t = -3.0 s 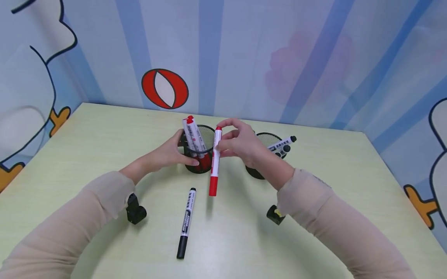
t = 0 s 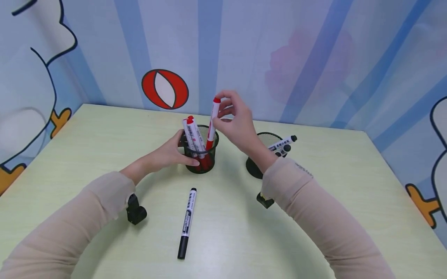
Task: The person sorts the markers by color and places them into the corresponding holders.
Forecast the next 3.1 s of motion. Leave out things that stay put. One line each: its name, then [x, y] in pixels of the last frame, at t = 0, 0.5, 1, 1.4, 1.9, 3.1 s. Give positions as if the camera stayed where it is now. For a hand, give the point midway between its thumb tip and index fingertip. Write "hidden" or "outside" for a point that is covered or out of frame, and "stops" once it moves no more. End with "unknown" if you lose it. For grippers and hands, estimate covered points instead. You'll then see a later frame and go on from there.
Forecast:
white marker with red cap: [212, 128] [211, 139] [210, 142] [210, 144] [210, 145] [211, 140]
right hand: [214, 110] [213, 124] [213, 130] [212, 133] [211, 133] [221, 133]

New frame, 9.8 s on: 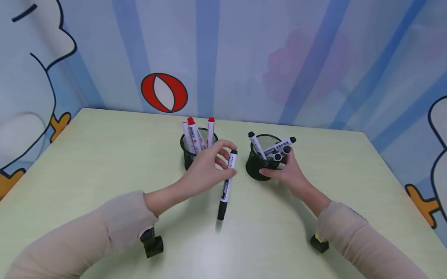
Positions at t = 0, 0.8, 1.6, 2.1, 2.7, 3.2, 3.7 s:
white marker with black cap: [227, 184] [243, 153] [250, 134] [257, 131] [264, 135] [264, 143] [262, 147]
left hand: [235, 158] [247, 131] [252, 114] [259, 114] [267, 119] [267, 135] [264, 142]

